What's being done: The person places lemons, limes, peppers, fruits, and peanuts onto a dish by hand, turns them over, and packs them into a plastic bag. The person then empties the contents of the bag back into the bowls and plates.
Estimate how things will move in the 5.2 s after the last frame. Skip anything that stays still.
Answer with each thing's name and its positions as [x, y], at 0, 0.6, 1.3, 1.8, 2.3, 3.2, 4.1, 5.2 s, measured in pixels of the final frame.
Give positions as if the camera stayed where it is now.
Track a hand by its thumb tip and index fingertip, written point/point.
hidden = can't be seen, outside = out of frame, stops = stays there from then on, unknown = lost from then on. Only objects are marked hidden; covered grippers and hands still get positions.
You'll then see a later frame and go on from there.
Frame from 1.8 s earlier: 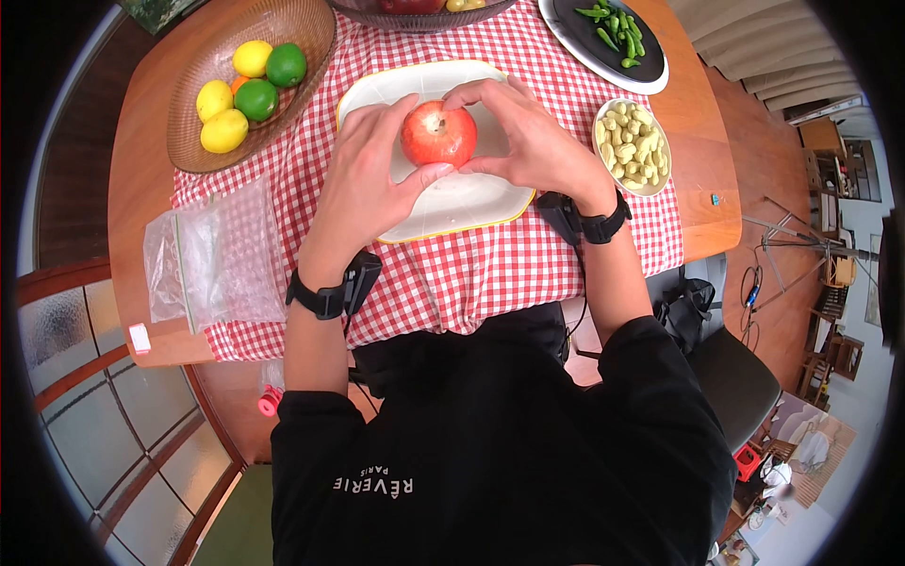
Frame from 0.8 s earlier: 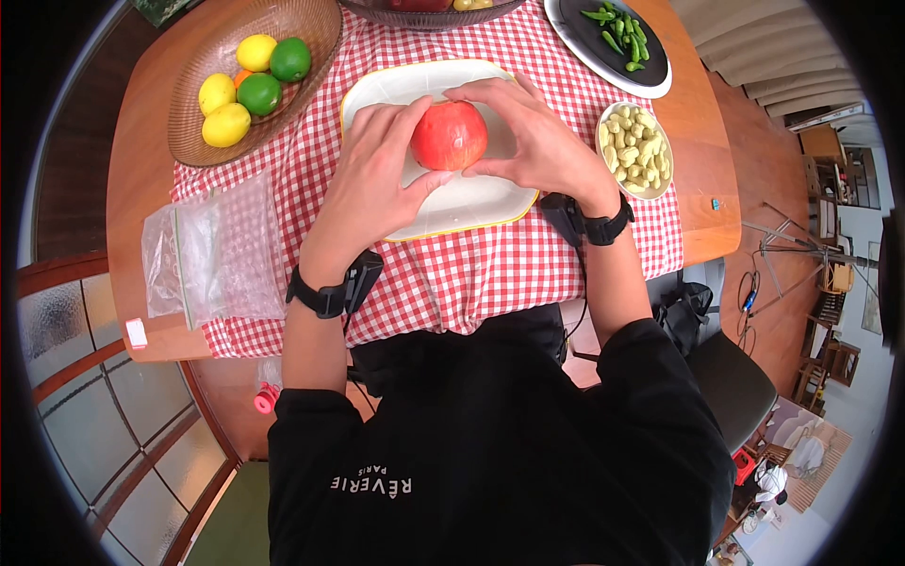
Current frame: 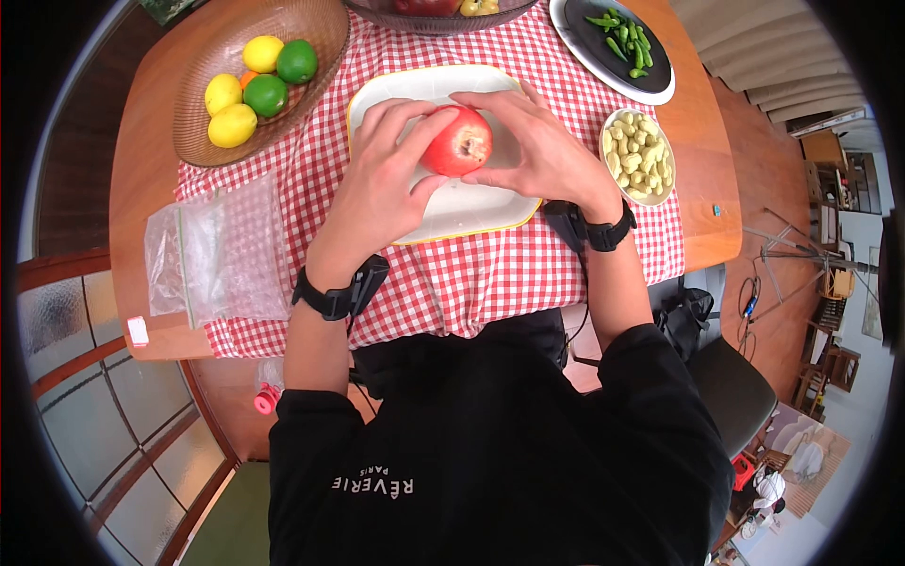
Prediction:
red pomegranate: [455, 140] [496, 87] [491, 102] [493, 95] [541, 75] [501, 85] [512, 86] [262, 281]
clear plastic zip bag: [232, 249] [232, 249] [232, 249] [232, 249] [232, 249] [232, 249] [232, 249] [221, 273]
left hand: [437, 177]/[453, 112] [438, 153]/[437, 86] [414, 128]/[401, 76] [414, 127]/[401, 75] unknown
right hand: [467, 178]/[455, 98] [492, 139]/[503, 56] [502, 138]/[509, 59] [511, 136]/[525, 48] [528, 131]/[537, 46] [512, 130]/[526, 49] [512, 134]/[527, 51] [284, 316]/[250, 248]

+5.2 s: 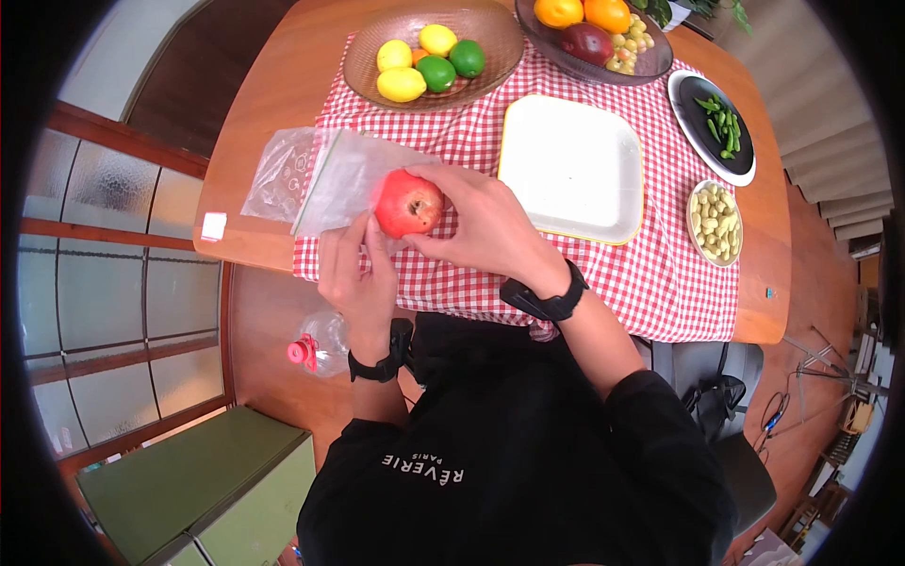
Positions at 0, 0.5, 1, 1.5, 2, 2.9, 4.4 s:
red pomegranate: [407, 204] [367, 196] [347, 167] stops
dark red apple: [587, 44] [587, 44] [587, 44] [587, 44] [587, 44] [585, 40] [595, 160]
left hand: [368, 220]/[364, 212] [381, 227]/[377, 216] [381, 234]/[376, 222] [389, 233]/[382, 221] [464, 225]/[465, 213] [480, 237]/[486, 228] [564, 167]/[586, 131]
right hand: [415, 239]/[414, 171] [402, 211]/[399, 197] [401, 226]/[362, 205] [446, 238]/[411, 213] [644, 77]/[633, 47] [574, 50]/[589, 22] [614, 151]/[609, 135]

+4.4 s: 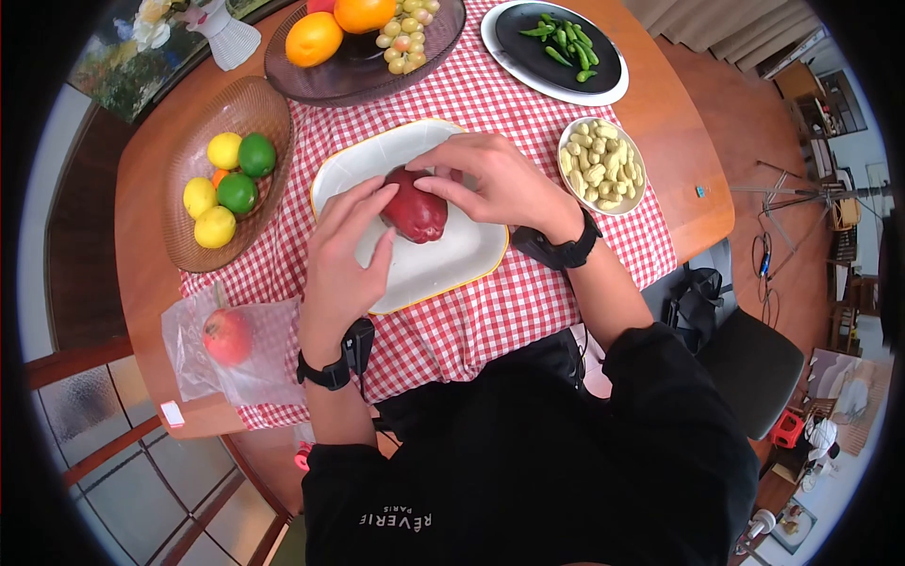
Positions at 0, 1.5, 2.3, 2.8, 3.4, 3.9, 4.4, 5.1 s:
dark red apple: [414, 204] [394, 199] [393, 205] [399, 201] [404, 205] stops
left hand: [386, 234]/[385, 183] [403, 236]/[383, 167] [396, 237]/[377, 175] [404, 239]/[383, 178] [407, 240]/[380, 177] [406, 246]/[380, 176] [400, 248]/[374, 178] [393, 249]/[383, 185]
right hand: [426, 186]/[415, 167] [421, 224]/[399, 163] [429, 209]/[416, 174] [422, 216]/[405, 166] [423, 227]/[402, 171] [425, 230]/[402, 172] stops

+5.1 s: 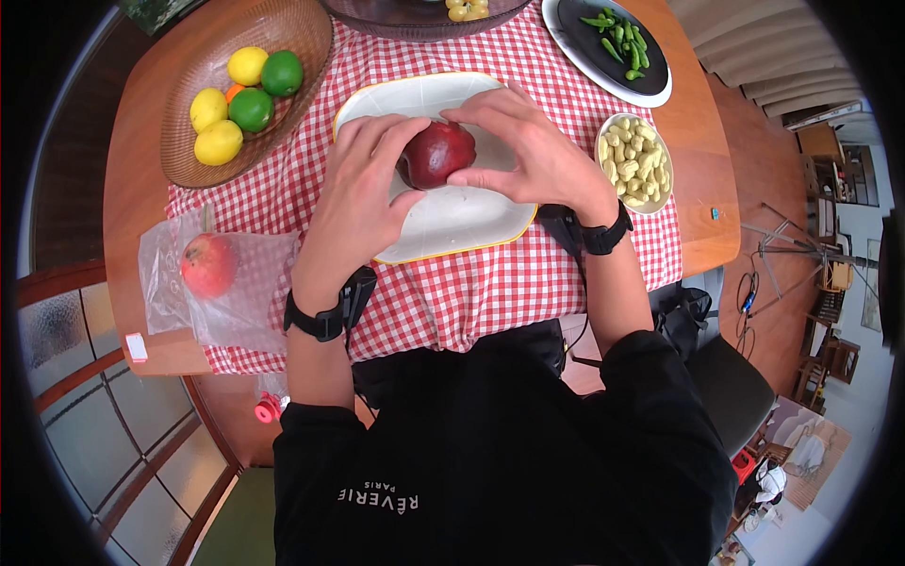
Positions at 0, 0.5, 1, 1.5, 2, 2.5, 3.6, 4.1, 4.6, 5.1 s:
left hand: [416, 196]/[424, 124] [431, 193]/[441, 122] stops
right hand: [456, 187]/[446, 113] [460, 189]/[444, 111] [492, 151]/[459, 103] [456, 173]/[453, 110] [455, 173]/[453, 111] [500, 149]/[453, 108] [463, 161]/[453, 112] stops

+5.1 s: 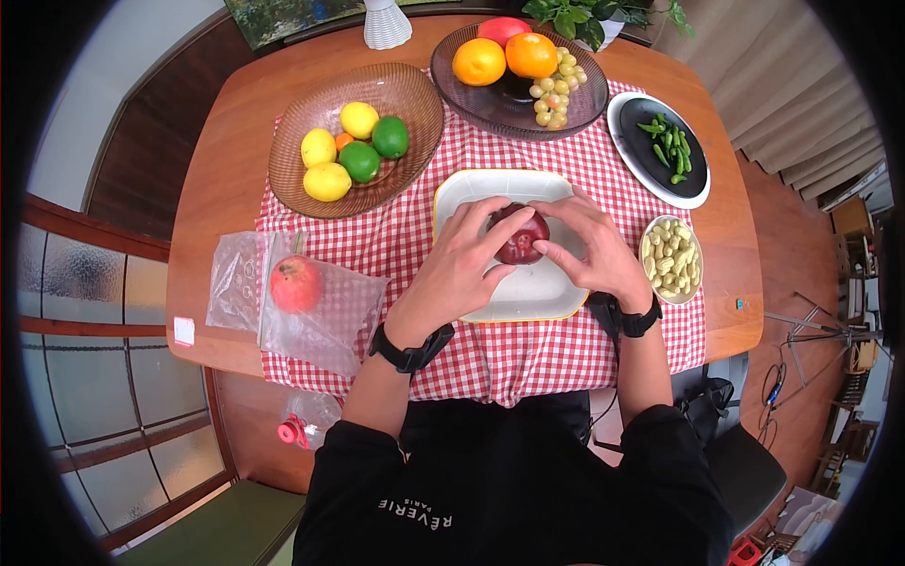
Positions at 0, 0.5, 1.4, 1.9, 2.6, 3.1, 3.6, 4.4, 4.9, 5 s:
dark red apple: [518, 233] [517, 234] [519, 236] [517, 233] [521, 231] [525, 232] [544, 216] [611, 218] [423, 335] [382, 354]
right hand: [539, 248]/[535, 208] [539, 248]/[535, 207] [544, 248]/[534, 206] [549, 244]/[535, 200] [534, 265]/[535, 196] [535, 267]/[536, 198] [555, 248]/[564, 183] [591, 254]/[630, 205] [442, 364]/[449, 303] [402, 379]/[396, 321]

